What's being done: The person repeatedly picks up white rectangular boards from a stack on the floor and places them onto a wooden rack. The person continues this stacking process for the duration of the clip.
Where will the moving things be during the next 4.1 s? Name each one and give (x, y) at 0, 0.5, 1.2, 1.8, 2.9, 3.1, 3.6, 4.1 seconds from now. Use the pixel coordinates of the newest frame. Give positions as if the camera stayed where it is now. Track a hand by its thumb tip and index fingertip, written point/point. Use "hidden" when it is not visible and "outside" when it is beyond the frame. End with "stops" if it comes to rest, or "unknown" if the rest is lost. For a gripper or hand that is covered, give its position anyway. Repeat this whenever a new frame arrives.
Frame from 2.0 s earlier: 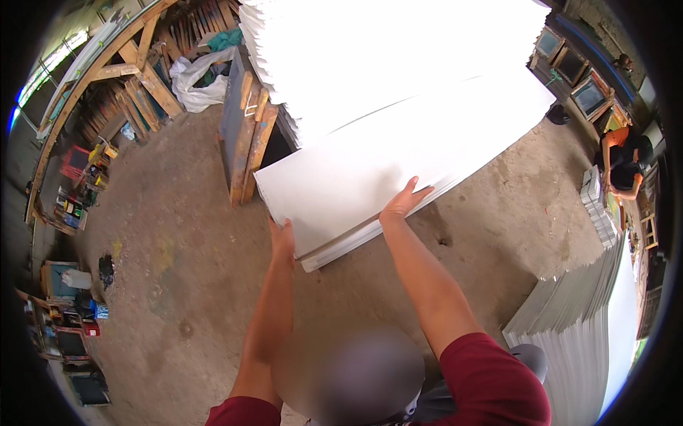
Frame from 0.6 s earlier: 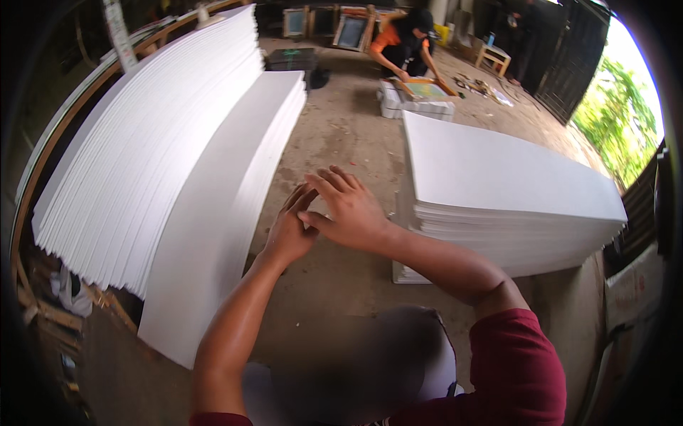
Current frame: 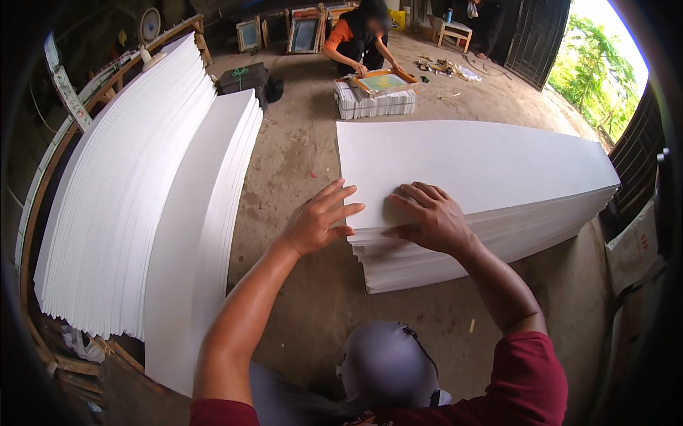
bunch of long white boards: (491, 168) (496, 167) (452, 169) (450, 176) (420, 182) (400, 186) (311, 183) (200, 227)
left hand: (357, 235)/(362, 208) (358, 211)/(372, 184) (384, 200)/(401, 177) (366, 219)/(392, 190) (311, 246)/(340, 214) (295, 256)/(322, 224) (240, 306)/(259, 270) (200, 354)/(191, 320)
right hand: (398, 230)/(395, 197) (404, 216)/(401, 189) (426, 210)/(428, 183) (444, 218)/(440, 193) (508, 212)/(501, 184) (496, 208)/(486, 182) (428, 162)/(417, 141) (288, 160)/(263, 148)

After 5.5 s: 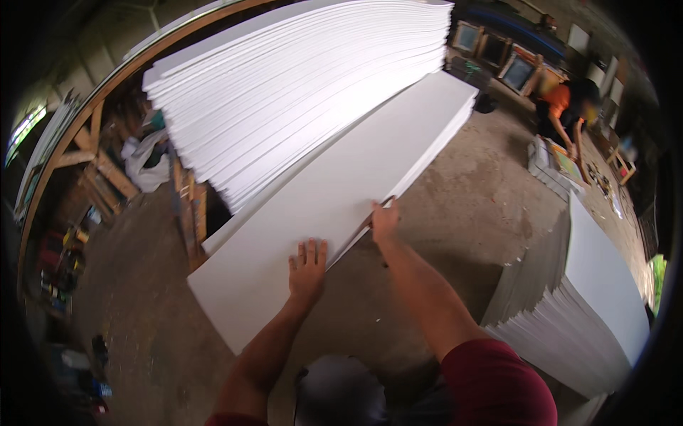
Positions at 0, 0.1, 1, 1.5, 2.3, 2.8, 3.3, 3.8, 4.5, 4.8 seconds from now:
bunch of long white boards: (341, 192) (333, 193) (334, 190) (336, 183) (336, 188) (470, 100) stops
bunch of long white boards: (608, 277) (608, 277) (608, 277) (608, 277) (608, 277) (608, 277) (609, 292) (606, 303) (591, 276) (577, 266)
left hand: (320, 266)/(324, 240) (320, 267)/(325, 242) (281, 279)/(273, 256) (243, 277)/(226, 272) (255, 275)/(231, 264) (378, 232)/(372, 205) (527, 275)/(551, 248) (552, 238)/(568, 242) (553, 229)/(570, 220) (510, 205)/(532, 196)
right hand: (375, 203)/(395, 195) (364, 215)/(384, 209) (339, 217)/(360, 213) (340, 213)/(363, 208) (335, 213)/(365, 204) (377, 212)/(400, 185) (544, 289)/(565, 265) (573, 293)/(589, 273) (577, 279)/(590, 260) (594, 316)/(604, 301)

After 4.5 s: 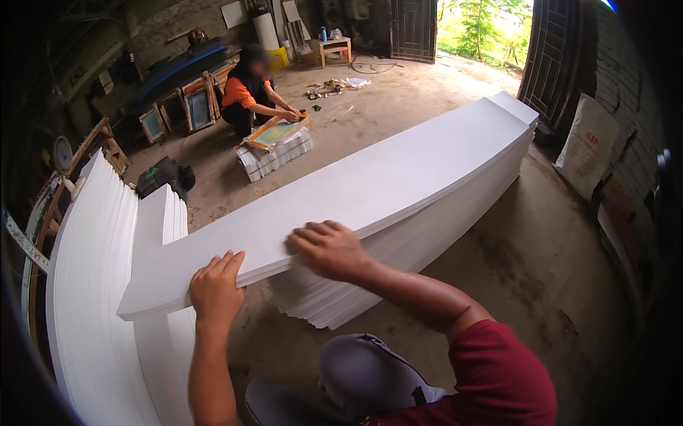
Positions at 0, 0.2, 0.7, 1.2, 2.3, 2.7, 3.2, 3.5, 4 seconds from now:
bunch of long white boards: (347, 202) (323, 218) (320, 229) (272, 251) (155, 355) (158, 359) (174, 368) (171, 373) (171, 383)
left hand: (234, 280)/(237, 255) (197, 312)/(198, 287) (229, 322)/(237, 292) (207, 350)/(213, 322) outside outside/(192, 416) (212, 403)/(195, 394) (215, 404)/(196, 395) outside
right hand: (310, 256)/(297, 235) (383, 228)/(371, 212) (382, 241)/(364, 222) (374, 226)/(347, 214) (186, 283)/(162, 292) (186, 325)/(167, 326) (205, 365)/(188, 365) (206, 381)/(191, 383) (204, 359)/(186, 363)

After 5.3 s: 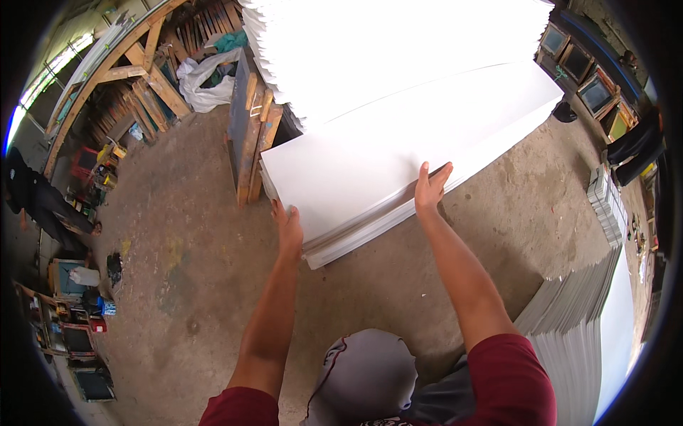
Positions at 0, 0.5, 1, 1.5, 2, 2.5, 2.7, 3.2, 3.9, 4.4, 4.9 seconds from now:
bunch of long white boards: (406, 144) (408, 132) (432, 138) hidden hidden hidden hidden hidden hidden hidden hidden
bunch of long white boards: (617, 325) (617, 325) (617, 325) (617, 325) (612, 353) (616, 356) (612, 342) (610, 320) (605, 318) (598, 299) (590, 227)
left hand: (295, 207)/(279, 196) (290, 210)/(283, 202) (317, 203)/(294, 178) (486, 203)/(505, 175) (580, 286)/(593, 275) (599, 293)/(610, 296) (598, 271)/(611, 271) (595, 291)/(611, 289) (577, 275)/(597, 275) (548, 258)/(577, 259) (490, 264)/(543, 246)
right hand: (427, 162)/(452, 165) (431, 160)/(450, 169) (419, 168)/(450, 163) (490, 191)/(511, 167) (580, 310)/(598, 303) (597, 322)/(612, 315) (596, 351)/(611, 341) (591, 320)/(611, 305) (587, 343)/(602, 330) (591, 375)/(607, 358) (625, 303)/(636, 288)

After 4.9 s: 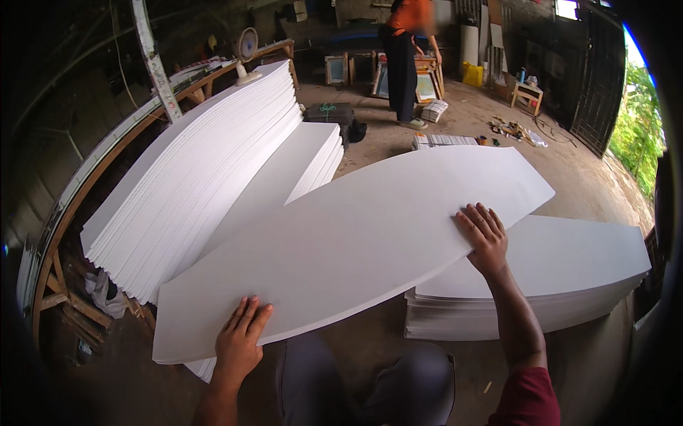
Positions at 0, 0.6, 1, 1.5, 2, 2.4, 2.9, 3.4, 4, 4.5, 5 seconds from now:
bunch of long white boards: (347, 240) (249, 247) (231, 278) (236, 268) (235, 263) (239, 262) (241, 262) (242, 255) (271, 175) stops
bunch of long white boards: (566, 253) (566, 253) (566, 253) (566, 253) (566, 253) (566, 253) (566, 253) (566, 253) (566, 253) (524, 254) (522, 254)
left hand: (252, 336)/(269, 307) (215, 365)/(208, 338) (238, 330)/(232, 310) (243, 319)/(236, 303) (235, 342)/(222, 324) (230, 344)/(213, 327) (229, 341)/(213, 326) (228, 338)/(209, 327) (337, 288)/(327, 256) (424, 301)/(430, 275) (392, 274)/(400, 253)
right hand: (466, 232)/(459, 214) (324, 204)/(309, 193) (271, 283)/(257, 272) (265, 275)/(251, 265) (267, 270)/(250, 262) (264, 272)/(245, 264) (246, 277)/(262, 257) (246, 279)/(259, 259) (341, 280)/(347, 245) (435, 302)/(439, 273) (498, 287)/(501, 266)

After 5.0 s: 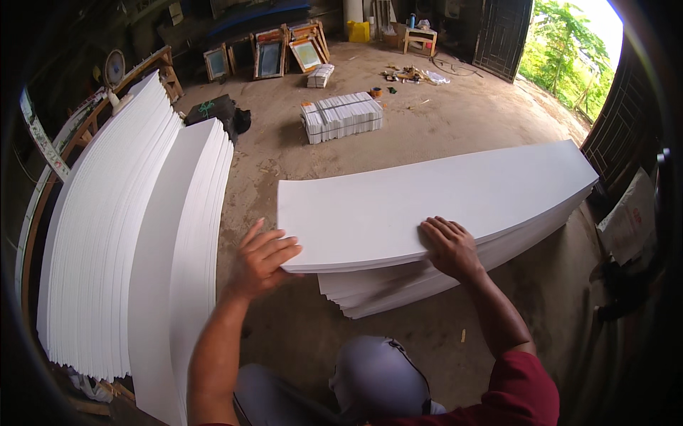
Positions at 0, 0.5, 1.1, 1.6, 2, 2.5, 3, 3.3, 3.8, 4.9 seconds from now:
bunch of long white boards: (443, 208) (400, 205) (393, 218) (375, 228) (320, 228) (197, 268) (127, 282) (153, 305) (154, 308) (153, 342)
left hand: (298, 272)/(298, 248) (313, 268)/(317, 237) (270, 289)/(274, 262) (265, 292)/(285, 268) (230, 320)/(244, 293) (192, 370)/(182, 344) (178, 386)/(155, 368) (195, 363)/(179, 348) (198, 333)/(178, 321) (173, 420)/(170, 416)
right hand: (428, 246)/(423, 223) (359, 257)/(356, 229) (417, 258)/(411, 233) (450, 260)/(439, 233) (422, 234)/(403, 213) (303, 216)/(278, 204) (192, 224)/(167, 221) (202, 307)/(183, 296) (195, 320)/(181, 311) (185, 324)/(187, 300)

